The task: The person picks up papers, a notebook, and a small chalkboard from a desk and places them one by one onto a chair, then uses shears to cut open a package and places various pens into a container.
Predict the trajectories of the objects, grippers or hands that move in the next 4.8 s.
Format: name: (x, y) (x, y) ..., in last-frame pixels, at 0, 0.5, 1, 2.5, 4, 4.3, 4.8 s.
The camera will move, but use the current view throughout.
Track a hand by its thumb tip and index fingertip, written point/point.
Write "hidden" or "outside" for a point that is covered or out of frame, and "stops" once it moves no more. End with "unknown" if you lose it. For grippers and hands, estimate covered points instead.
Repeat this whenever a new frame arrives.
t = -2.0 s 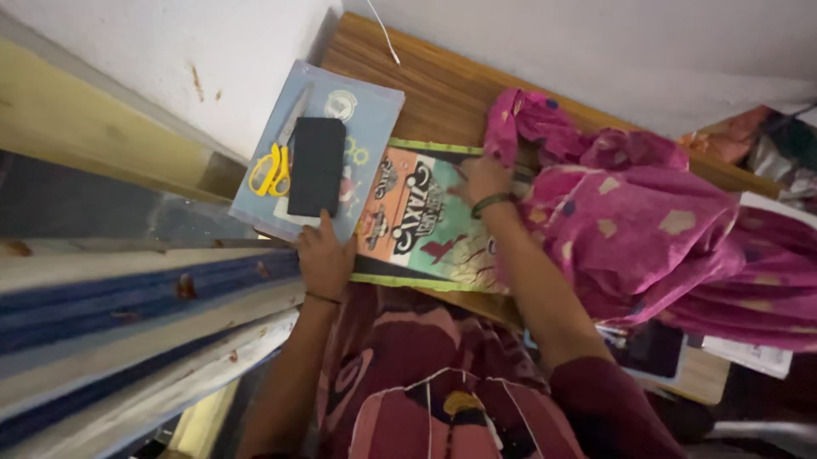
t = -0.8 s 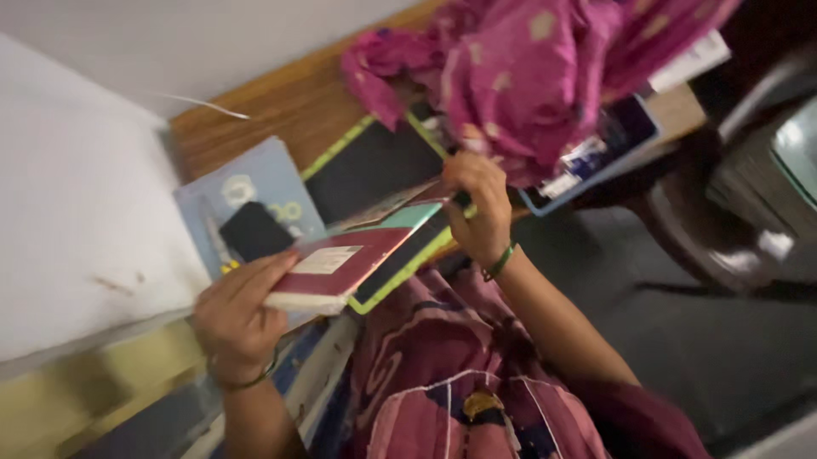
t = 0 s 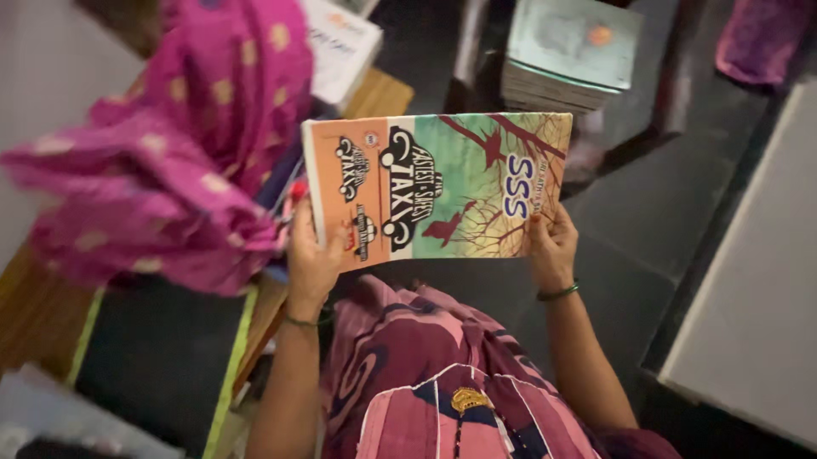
orange and green notebook: (437, 187) (540, 164) (566, 129) (600, 25) stops
small green-framed chalkboard: (160, 363) (160, 363) (160, 363) (160, 363) (203, 305) (201, 289) (216, 254)
light blue notebook: (77, 427) (77, 427) (77, 427) (77, 427) (89, 398) (113, 386) (135, 376)
left hand: (344, 226)/(329, 199) (478, 177)/(481, 149) (524, 111)/(524, 97) (464, 213)/(449, 208) (157, 404)/outside (163, 405)/(135, 435) (180, 409)/(159, 427)
right hand: (534, 210)/(534, 196) (646, 187)/(648, 178) (654, 142)/(659, 135) (521, 88)/(513, 78) (224, 351)/(219, 349) (210, 351)/(186, 337) (138, 270)/(135, 286)

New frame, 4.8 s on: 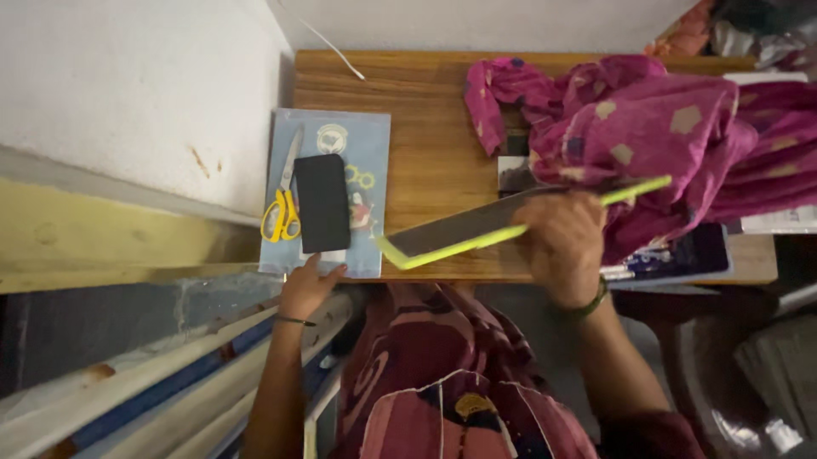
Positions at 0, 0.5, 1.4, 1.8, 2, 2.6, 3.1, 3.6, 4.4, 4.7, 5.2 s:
small green-framed chalkboard: (511, 223) (424, 279) (702, 410) outside outside outside outside outside outside stops
light blue notebook: (325, 194) (361, 215) stops
left hand: (346, 267)/(316, 254) (325, 291)/(360, 256) (646, 350)/(644, 348) outside/(769, 430) outside/(810, 446) outside outside outside outside outside outside
right hand: (532, 208)/(516, 216) (473, 347)/(475, 330) outside outside outside outside outside outside (653, 393)/(650, 360) (560, 349)/(542, 322) (465, 288)/(450, 272)

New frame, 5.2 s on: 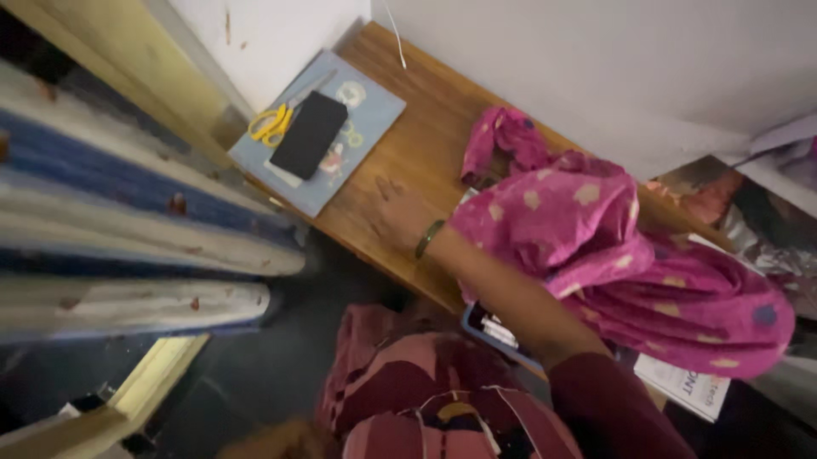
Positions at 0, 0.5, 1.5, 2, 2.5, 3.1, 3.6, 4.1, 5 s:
black phone: (309, 134) (306, 130) (637, 194) outside outside outside outside outside outside
left hand: (337, 438)/(342, 417) (325, 160)/(285, 121) (537, 252)/(562, 169) (567, 255)/(582, 202) (556, 259)/(565, 213) (557, 261)/(565, 224) (530, 265)/(539, 227) (508, 278)/(515, 241) (527, 285)/(534, 249)
right hand: (374, 222)/(367, 201) (372, 201)/(376, 194) (662, 223)/(676, 200) outside outside outside outside outside outside

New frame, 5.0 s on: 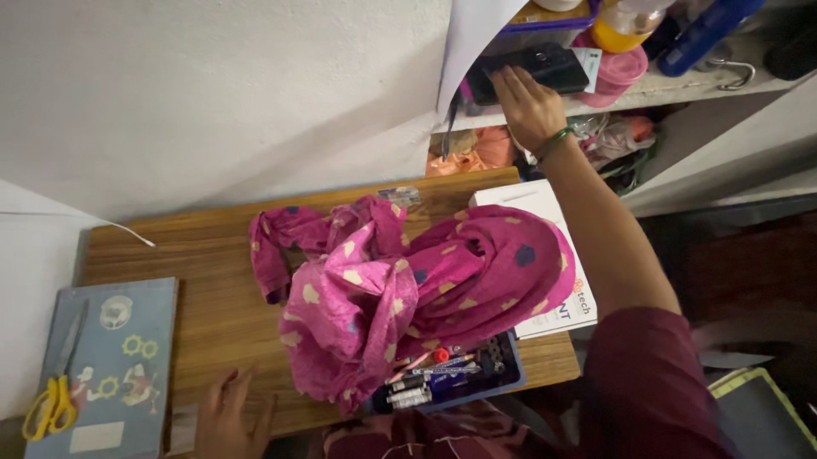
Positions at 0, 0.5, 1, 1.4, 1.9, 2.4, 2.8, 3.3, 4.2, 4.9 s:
light blue notebook: (105, 370) (105, 370) (105, 370) (105, 370) (87, 368) (59, 358) outside (425, 458) outside outside
yellow-handled scissors: (57, 380) (57, 380) (57, 380) (33, 375) (25, 395) outside (80, 452) outside outside (659, 449)
left hand: (272, 399)/(250, 366) (231, 394)/(215, 373) (126, 408)/(77, 409) (65, 393)/(27, 380) (54, 403)/(8, 398) (32, 424)/outside (58, 425)/(41, 407) (226, 423)/(230, 426) outside (698, 425)/(703, 407)
right hand: (508, 93)/(501, 73) (547, 88)/(534, 73) (357, 322)/(348, 313) (165, 446)/(165, 419) (152, 382)/(178, 366) (147, 393)/(150, 376) (161, 442)/(153, 415) outside outside outside

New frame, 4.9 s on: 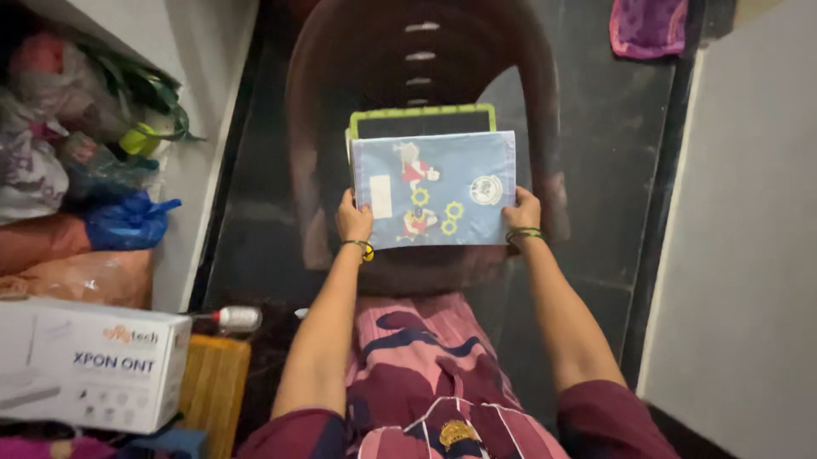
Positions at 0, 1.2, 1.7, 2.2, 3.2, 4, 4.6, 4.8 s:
light blue notebook: (434, 189) (437, 118) stops
yellow-handled scissors: (366, 252) (386, 237) (241, 352) (161, 395) (223, 370) (338, 336) (330, 327) (291, 337)
white XPON ONT box: (87, 363) (87, 363) (87, 363) (87, 363) (267, 194) (437, 203) (421, 231) (421, 231)
left hand: (368, 206)/(359, 190) (381, 213)/(381, 201) (259, 366)/(251, 351) (204, 389)/(193, 375) (245, 379)/(240, 363) (335, 362)/(333, 342) (338, 347)/(333, 330) (318, 344)/(309, 333)
right hand: (506, 208)/(504, 183) (401, 258)/(393, 242) (283, 344)/(277, 334) (206, 363)/(195, 356) (340, 276)/(329, 255) (416, 229)/(411, 237) (379, 274)/(369, 272) (333, 343)/(317, 328)

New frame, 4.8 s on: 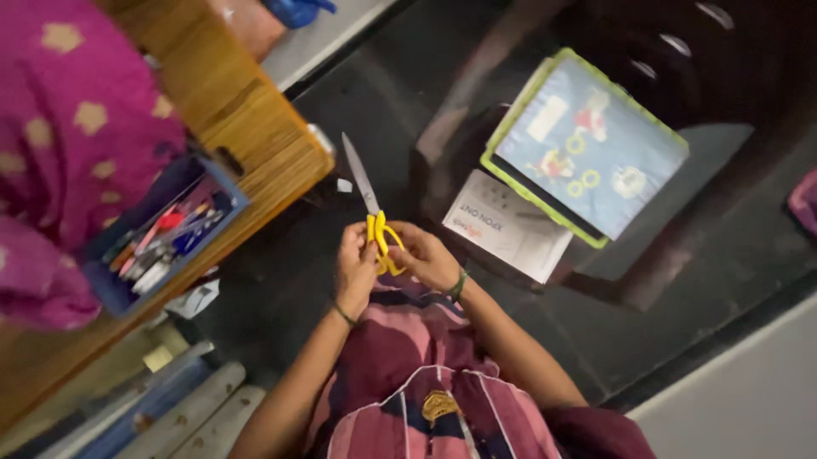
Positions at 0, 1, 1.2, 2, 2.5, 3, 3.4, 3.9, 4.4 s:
yellow-handled scissors: (374, 217) (261, 138) (273, 114) (271, 173) stops
blue plastic tray: (163, 236) (163, 236) (163, 236) (227, 226) (260, 266) (399, 279) (458, 301) (468, 315) (481, 311)
bunch of pens: (163, 232) (163, 232) (163, 232) (163, 232) (163, 232) (396, 257) (450, 271) (463, 284) (482, 296)
left hand: (375, 243)/(373, 228) (273, 286)/(268, 274) (270, 290)/(266, 277) (201, 279)/(178, 274) (307, 298)/(302, 285) (394, 322)/(392, 287) (441, 340)/(445, 317) (446, 348)/(456, 326) (454, 345)/(462, 318)
right hand: (391, 252)/(384, 229) (270, 116)/(270, 104) (292, 112)/(289, 102) (349, 209)/(351, 202) (374, 276)/(380, 265) (404, 309)/(419, 262) (458, 316)/(475, 289) (478, 327)/(486, 318) (492, 344)/(500, 336)

